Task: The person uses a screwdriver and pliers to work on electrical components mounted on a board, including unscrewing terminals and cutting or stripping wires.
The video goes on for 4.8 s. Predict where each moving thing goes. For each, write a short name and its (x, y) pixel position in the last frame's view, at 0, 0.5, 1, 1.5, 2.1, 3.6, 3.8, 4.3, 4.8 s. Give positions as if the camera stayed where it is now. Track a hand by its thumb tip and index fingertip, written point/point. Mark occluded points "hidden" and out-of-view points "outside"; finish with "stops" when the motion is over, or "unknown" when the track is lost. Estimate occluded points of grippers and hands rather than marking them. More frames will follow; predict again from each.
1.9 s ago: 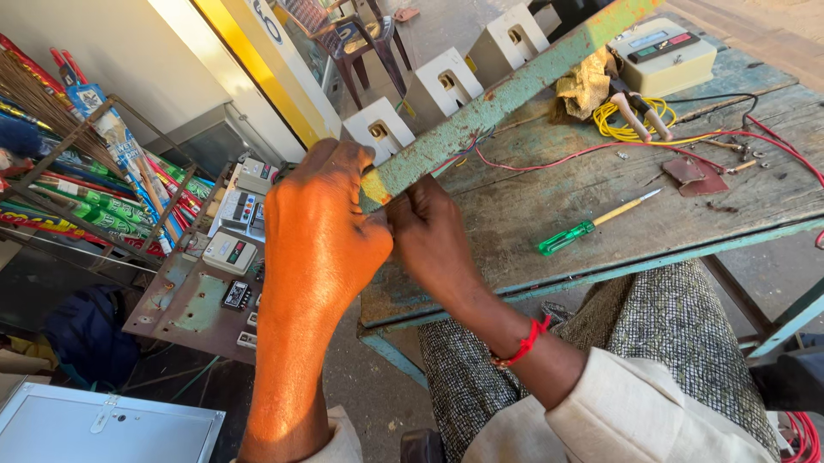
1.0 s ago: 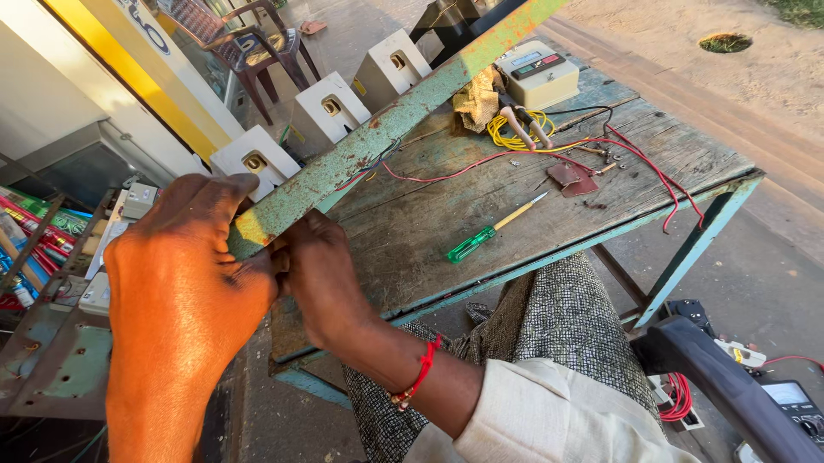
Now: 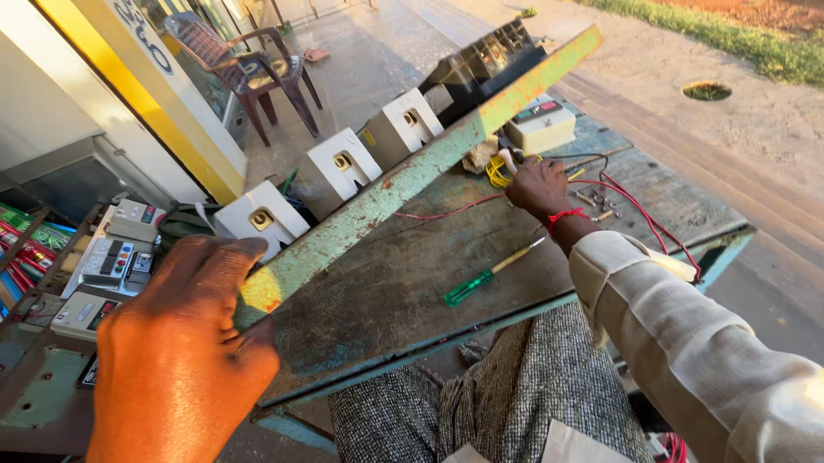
green metal board with electrical components: (412, 167) (415, 132) (435, 198) (428, 211) (326, 120) (276, 120) (249, 110) (269, 114) (275, 126)
pliers with pink handles: (510, 157) (535, 206) hidden (348, 424) outside (24, 145) outside outside outside
black wire: hidden hidden (376, 147) (355, 144) hidden hidden hidden hidden hidden
left hand: (261, 326)/(252, 248) (276, 275)/(255, 220) (364, 322)/(352, 288) (355, 295)/(350, 214) (214, 123)/(241, 110) (134, 79)/(171, 95) (70, 117)/(123, 100) (176, 187)/(138, 122) (182, 193)/(134, 124)
right hand: (515, 184)/(532, 168) (522, 230)/(520, 230) (405, 265)/(399, 265) (434, 289)/(426, 294) (273, 140)/(269, 145) (302, 189)/(296, 150) (295, 184)/(301, 154) (288, 220)/(293, 222) (292, 238)/(303, 211)

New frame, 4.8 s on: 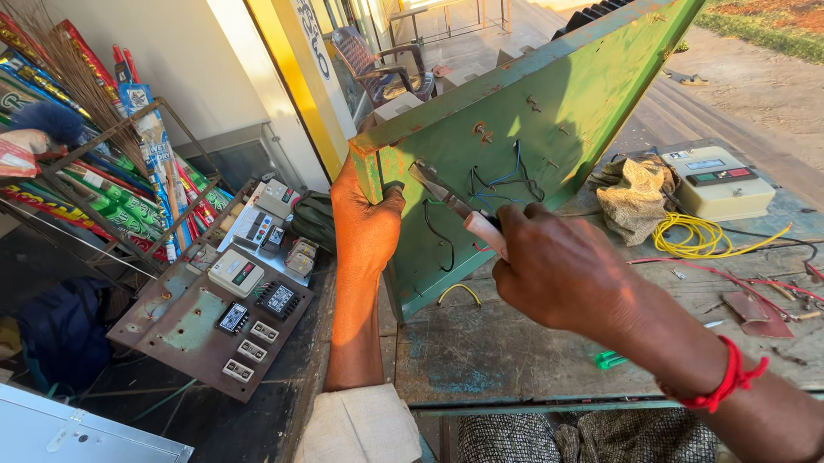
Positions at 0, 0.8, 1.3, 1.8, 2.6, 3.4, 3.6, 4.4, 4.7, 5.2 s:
green metal board with electrical components: (505, 148) (505, 143) (505, 142) (511, 130) (500, 143) (504, 147) (502, 149) (502, 153) (497, 151) (496, 149)
pliers with pink handles: (471, 216) (489, 227) (474, 199) (485, 210) (473, 200) (480, 216) (470, 215) (477, 213) (487, 229) (498, 216)
right hand: (508, 263)/(520, 239) (493, 253)/(489, 252) (506, 247)/(519, 211) (489, 238)/(494, 241) (497, 242)/(525, 211) (488, 261)/(497, 260) (485, 250)/(510, 243) (504, 256)/(514, 235) (491, 265)/(498, 274) (502, 264)/(513, 239)

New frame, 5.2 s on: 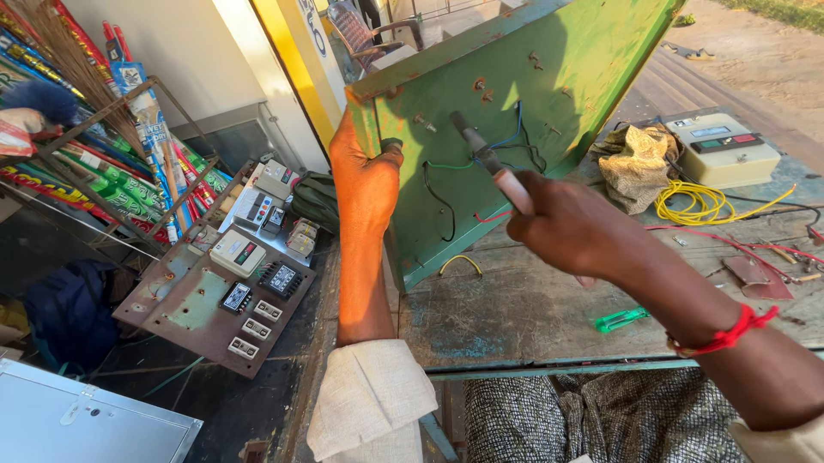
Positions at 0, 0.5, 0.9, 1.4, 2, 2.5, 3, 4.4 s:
green metal board with electrical components: (500, 105) (498, 107) (496, 111) (493, 113) stops
pliers with pink handles: (502, 175) (485, 160) (491, 176) (478, 180) (491, 205) (483, 163) (485, 173) (486, 172)
right hand: (507, 224)/(517, 200) (490, 193)/(531, 167) (488, 197)/(486, 205) (496, 220)/(516, 201) (495, 208)/(478, 217) (495, 198)/(528, 176) (496, 217)/(497, 207) (494, 220)/(514, 219)

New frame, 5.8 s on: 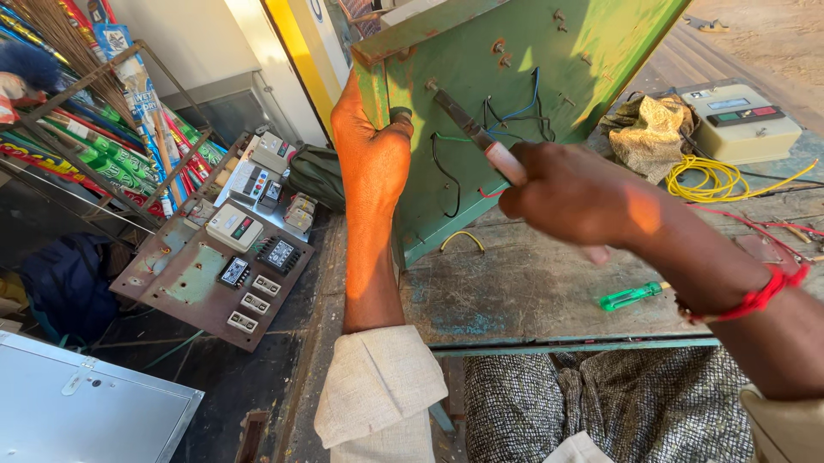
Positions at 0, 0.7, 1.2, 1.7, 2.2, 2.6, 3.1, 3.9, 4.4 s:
pliers with pink handles: (494, 149) (497, 150) (515, 162) (499, 153) (507, 155) (498, 176) (501, 157) stops
right hand: (507, 205)/(510, 197) (513, 199)/(532, 194) (515, 194)/(492, 198) (509, 203)/(531, 193) (512, 197)/(510, 185) (508, 195)/(488, 208) (501, 206)/(507, 194) (506, 195)/(530, 182) (512, 198)/(530, 173)

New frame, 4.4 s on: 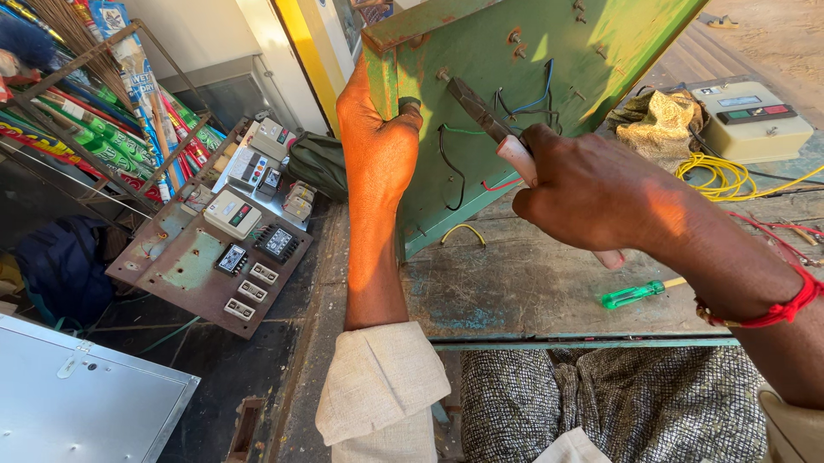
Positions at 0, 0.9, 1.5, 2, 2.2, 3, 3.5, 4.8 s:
green metal board with electrical components: (511, 77) (518, 79) (547, 90) (636, 140) (654, 145) (597, 215) (569, 223) (557, 223)
pliers with pink handles: (509, 144) (603, 188) (692, 225) (731, 207) stops
black wire: hidden hidden hidden (638, 48) (621, 61) (553, 106) (550, 106) hidden
left hand: (408, 114)/(412, 37) (413, 80)/(395, 78) (428, 129)/(414, 127) (482, 223)/(446, 191) (511, 260)/(460, 215) (441, 355)/(444, 337) (488, 367)/(492, 310) (489, 300)/(500, 283)
right hand: (521, 187)/(539, 162) (601, 221)/(609, 224) (630, 258)/(633, 219) (665, 265)/(652, 243) (693, 244)/(686, 224) (738, 251)/(731, 258) (684, 285)/(676, 285) (508, 286)/(508, 267)

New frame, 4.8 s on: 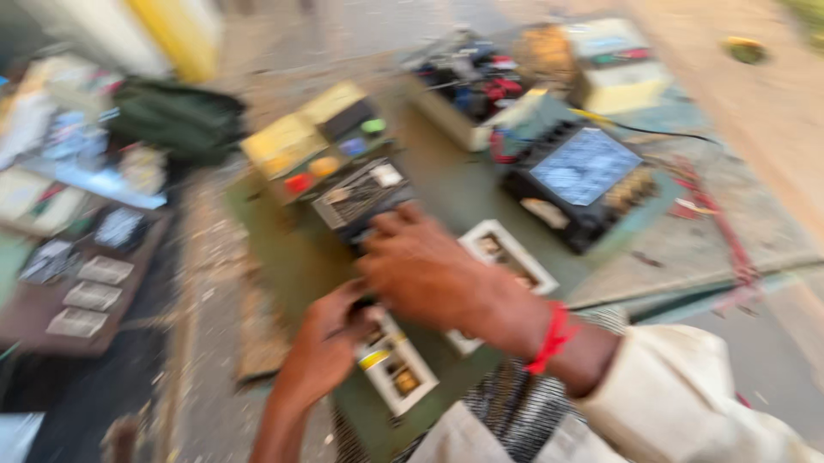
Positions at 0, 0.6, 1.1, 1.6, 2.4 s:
green metal board with electrical components: (438, 212) (438, 212) (435, 217) (368, 208) (352, 222)
black wire: hidden (391, 159) (382, 151) (313, 129) (286, 160)
left hand: (369, 311)/(382, 288) (359, 305)/(367, 308) (339, 288)/(347, 291) (243, 262)/(255, 266) (191, 274)/(209, 279)
right hand: (386, 300)/(384, 275) (638, 259)/(673, 244) (644, 246)/(635, 243) (542, 294)/(536, 276) (604, 227)/(610, 209)

